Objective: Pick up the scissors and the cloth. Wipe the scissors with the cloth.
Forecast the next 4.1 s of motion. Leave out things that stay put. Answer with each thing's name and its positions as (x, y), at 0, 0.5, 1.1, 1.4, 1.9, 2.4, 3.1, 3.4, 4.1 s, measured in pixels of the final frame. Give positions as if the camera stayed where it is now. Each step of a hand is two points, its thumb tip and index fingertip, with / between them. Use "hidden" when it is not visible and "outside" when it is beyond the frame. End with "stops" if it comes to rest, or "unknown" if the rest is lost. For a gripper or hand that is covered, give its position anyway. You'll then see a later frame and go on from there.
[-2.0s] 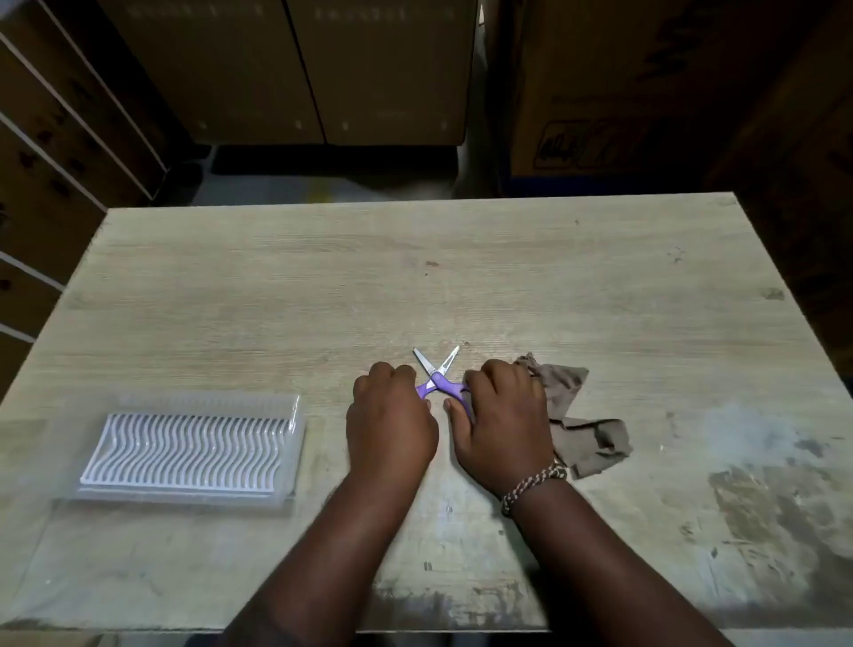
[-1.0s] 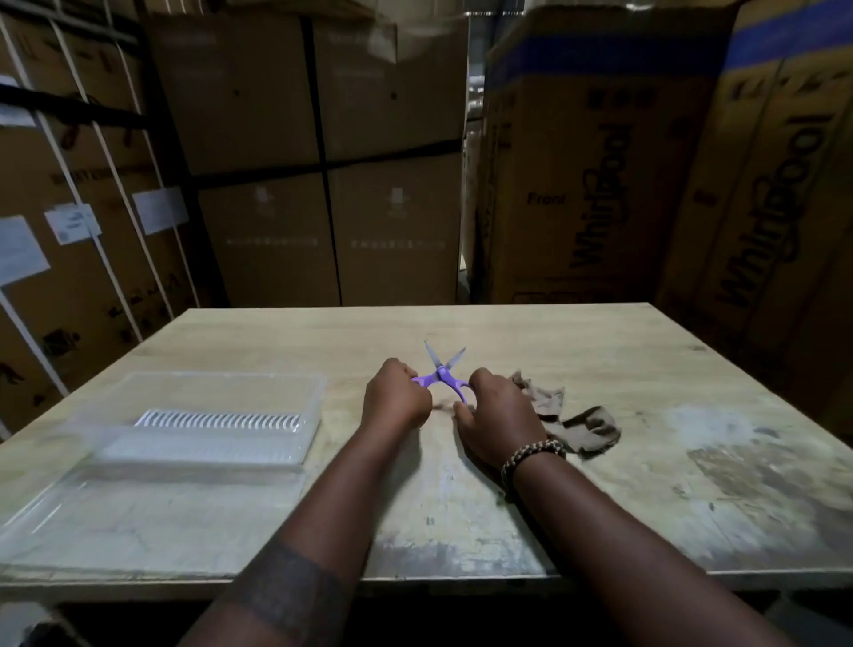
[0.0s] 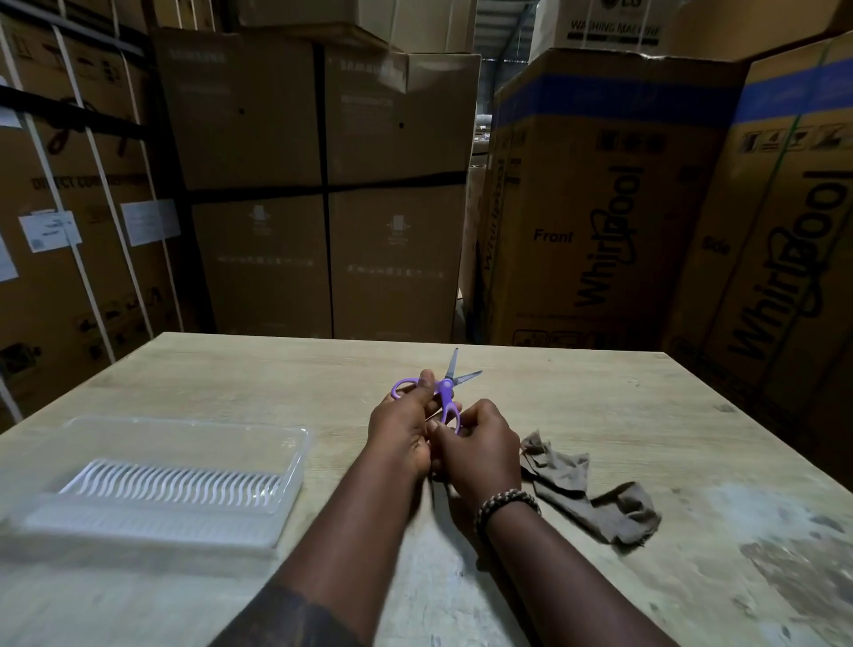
purple-handled scissors: (445, 388) (442, 389) (430, 383) (422, 385) (421, 392) (431, 398) (439, 408) (442, 410) (442, 417)
brown cloth rag: (586, 500) (586, 500) (586, 500) (586, 500) (531, 459) (519, 448) (510, 456) (507, 475) (549, 451)
left hand: (437, 372)/(444, 388) (425, 371)/(433, 386) (411, 364)/(413, 377) (401, 362)/(404, 378) (401, 364)/(408, 383) (415, 365)/(419, 388) (427, 372)/(430, 393) (431, 373)/(435, 394) (437, 380)/(436, 403)
right hand: (428, 424)/(455, 430) (433, 437)/(447, 429) (439, 443)/(438, 431) (499, 422)/(491, 413) (539, 457)/(539, 460) (509, 378)/(499, 373) (489, 399)/(484, 385) (482, 402)/(473, 390) (457, 406)/(456, 410)

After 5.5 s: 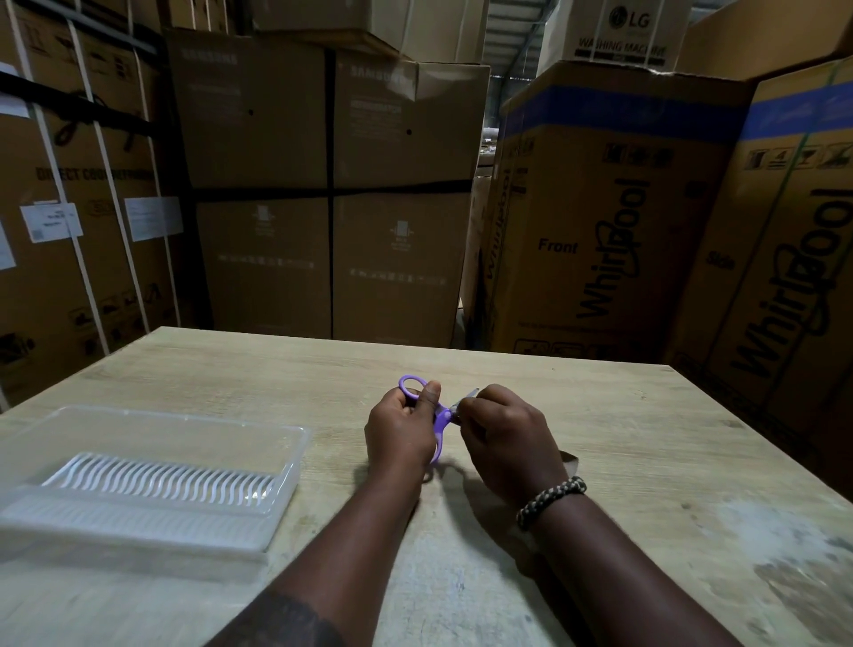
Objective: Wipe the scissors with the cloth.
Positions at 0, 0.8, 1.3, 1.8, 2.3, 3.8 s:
brown cloth rag: (566, 463) (566, 460) (561, 463) (515, 501) (522, 506) (543, 480)

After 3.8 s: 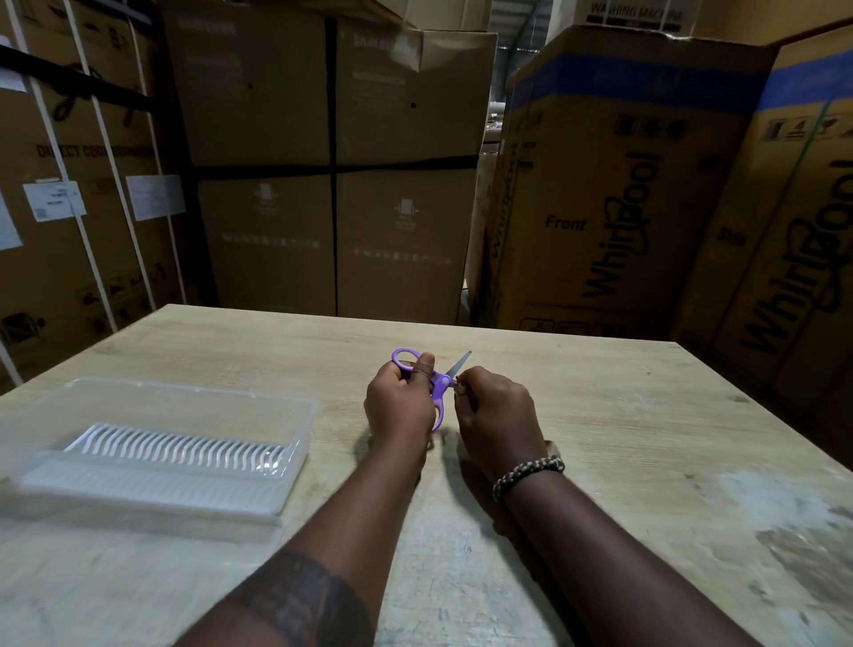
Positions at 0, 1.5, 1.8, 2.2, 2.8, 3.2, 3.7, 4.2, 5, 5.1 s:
purple-handled scissors: (440, 383) (457, 401) (457, 400) (452, 396) (455, 398) (456, 398) (450, 398) (454, 397) stops
brown cloth rag: (549, 451) (519, 470) (518, 471) (473, 387) (491, 380) (496, 378) (465, 390) (483, 382) (494, 382) (486, 381)
left hand: (425, 350)/(426, 377) (452, 367)/(448, 390) (454, 367)/(448, 389) (447, 363)/(443, 387) (448, 368)/(445, 390) (446, 367)/(442, 392) (443, 364)/(439, 391) (445, 366)/(441, 390) stops
right hand: (464, 386)/(465, 395) (470, 397)/(470, 388) (469, 393)/(471, 386) (470, 390)/(467, 387) (494, 380)/(486, 381) (507, 373)/(499, 373) (466, 393)/(460, 391) (479, 384)/(479, 387) (494, 377)/(495, 379) (485, 379)/(488, 379)

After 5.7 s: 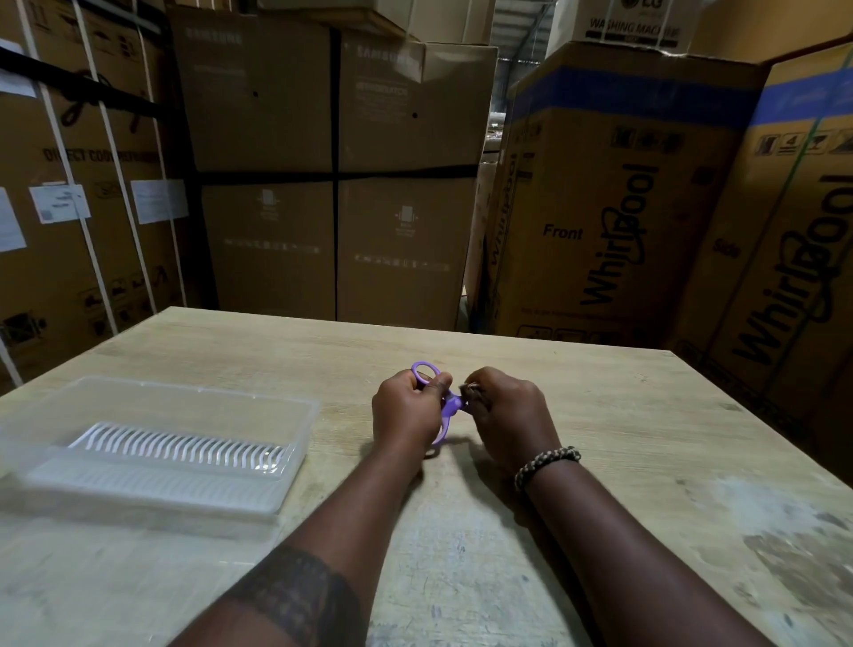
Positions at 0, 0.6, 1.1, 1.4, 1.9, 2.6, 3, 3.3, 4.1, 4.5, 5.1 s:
purple-handled scissors: (450, 404) (452, 403) (435, 389) (432, 389) (435, 391) (436, 394) (443, 394) stops
brown cloth rag: (471, 392) (492, 383) (460, 386) (549, 453) (547, 449) (558, 450) (473, 395) (473, 396) (484, 402) (473, 396) (476, 395)
left hand: (446, 373)/(442, 395) (445, 372)/(442, 394) (420, 355)/(420, 381) (414, 357)/(415, 381) (417, 357)/(416, 383) (424, 361)/(419, 387) (432, 363)/(426, 389) stops
right hand: (469, 394)/(467, 390) (495, 383)/(492, 382) (453, 389)/(455, 389) (460, 399)/(465, 407) (459, 404)/(462, 411) (473, 405)/(476, 412) (462, 395)/(463, 402) (463, 395)/(467, 403) (482, 398)/(481, 403) (465, 395)/(468, 400) (468, 396)/(471, 403)

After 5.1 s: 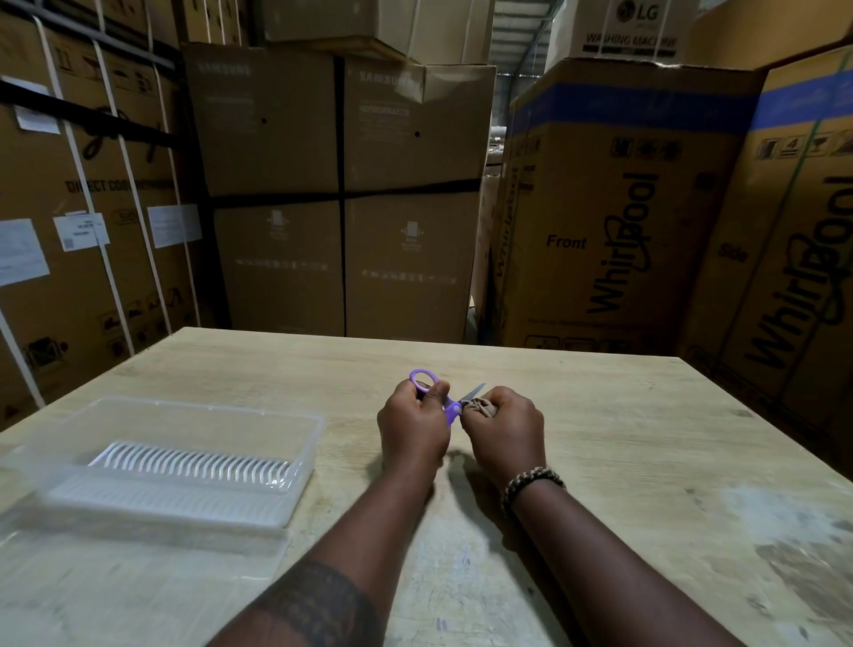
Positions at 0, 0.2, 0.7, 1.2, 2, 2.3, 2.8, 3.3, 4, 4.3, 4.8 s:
purple-handled scissors: (453, 410) (451, 409) (449, 408) (451, 410) (456, 414) (452, 413) (454, 415) (464, 420) (466, 428) stops
brown cloth rag: (480, 407) (483, 408) (475, 408) (495, 405) (483, 410) (500, 419) (496, 418) (580, 472) (587, 477) stops
left hand: (440, 381)/(435, 403) (437, 380)/(433, 401) (438, 379)/(433, 401) (440, 378)/(436, 402) (446, 382)/(442, 406) (442, 383)/(438, 405) (446, 383)/(443, 406) (456, 387)/(450, 412) (461, 392)/(451, 416) stops
right hand: (472, 408)/(474, 415) (475, 415)/(477, 420) (467, 410)/(470, 417) (486, 406)/(487, 412) (471, 416)/(473, 424) (495, 426)/(495, 434) (491, 427)/(490, 434) (476, 419)/(481, 417) (489, 419)/(496, 422) (477, 426)/(488, 427) (487, 421)/(494, 422)

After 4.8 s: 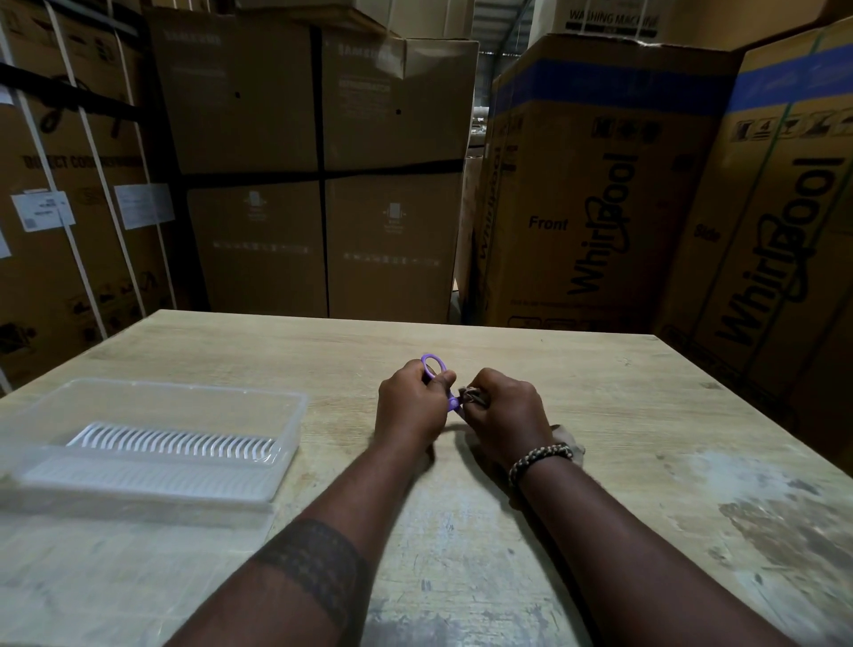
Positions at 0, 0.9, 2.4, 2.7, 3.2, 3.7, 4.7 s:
brown cloth rag: (565, 443) (576, 446) (496, 377) (573, 438) (574, 441) (498, 380) (487, 440)
right hand: (470, 396)/(477, 397) (486, 388)/(488, 391) (481, 381)/(479, 381) (485, 387)/(479, 386) (472, 395)/(468, 391) (487, 378)/(486, 378) (466, 397)/(469, 391)

